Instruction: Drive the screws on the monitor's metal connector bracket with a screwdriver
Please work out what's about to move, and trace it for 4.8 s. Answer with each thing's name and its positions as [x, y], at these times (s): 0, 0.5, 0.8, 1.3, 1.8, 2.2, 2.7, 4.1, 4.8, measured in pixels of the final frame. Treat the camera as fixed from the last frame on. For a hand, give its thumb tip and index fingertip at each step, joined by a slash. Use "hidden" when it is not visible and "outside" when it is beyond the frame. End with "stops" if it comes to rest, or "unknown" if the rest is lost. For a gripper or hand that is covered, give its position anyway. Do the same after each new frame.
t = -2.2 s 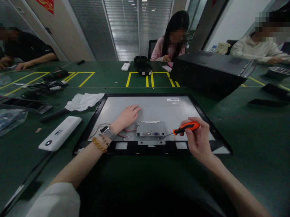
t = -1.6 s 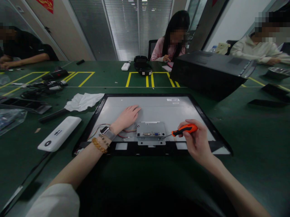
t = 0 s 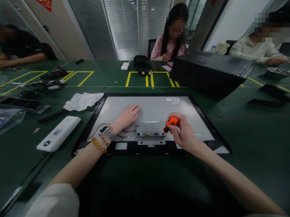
right hand: [169, 126]/[168, 118] [171, 126]/[164, 116] [170, 124]/[166, 116] [170, 124]/[166, 117] [171, 123]/[165, 115] [177, 123]/[166, 116] [175, 125]/[165, 116] [173, 123]/[166, 119] [170, 125]/[164, 120]

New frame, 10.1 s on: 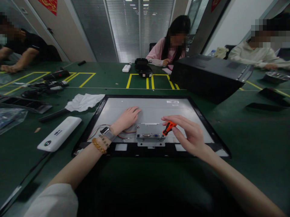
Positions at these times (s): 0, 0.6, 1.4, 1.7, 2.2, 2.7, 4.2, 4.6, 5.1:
right hand: [173, 129]/[163, 119] [167, 129]/[163, 119] [171, 127]/[167, 113] [170, 128]/[165, 122] [175, 126]/[165, 119] [176, 124]/[167, 113] [174, 128]/[163, 118] [173, 126]/[164, 118] [172, 127]/[163, 122]

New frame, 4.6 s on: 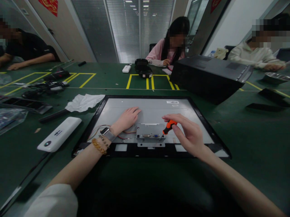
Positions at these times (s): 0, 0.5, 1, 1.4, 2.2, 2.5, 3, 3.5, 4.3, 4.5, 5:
right hand: [173, 127]/[164, 118] [172, 127]/[163, 122] [176, 128]/[163, 121] [169, 130]/[161, 122] [171, 127]/[165, 124] [175, 126]/[165, 118] [171, 127]/[164, 123] [171, 128]/[164, 124] [171, 130]/[163, 125] [168, 132]/[164, 127] [173, 127]/[163, 123]

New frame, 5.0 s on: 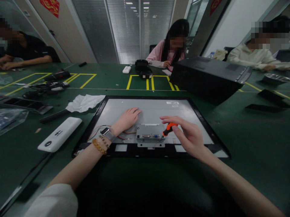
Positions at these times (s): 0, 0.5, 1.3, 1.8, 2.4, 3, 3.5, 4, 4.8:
right hand: [173, 128]/[163, 123] [174, 126]/[166, 114] [173, 128]/[164, 115] [172, 129]/[165, 117] [167, 132]/[162, 123] [168, 130]/[164, 121] [168, 129]/[165, 120] [168, 130]/[163, 121] [173, 128]/[164, 117]

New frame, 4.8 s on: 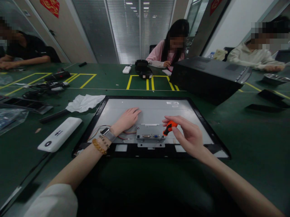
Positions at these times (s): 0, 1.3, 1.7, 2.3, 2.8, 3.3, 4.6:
right hand: [173, 129]/[165, 117] [171, 130]/[163, 122] [171, 130]/[162, 122] [169, 132]/[162, 123] [168, 130]/[164, 125] [173, 127]/[164, 118] [170, 127]/[163, 116]

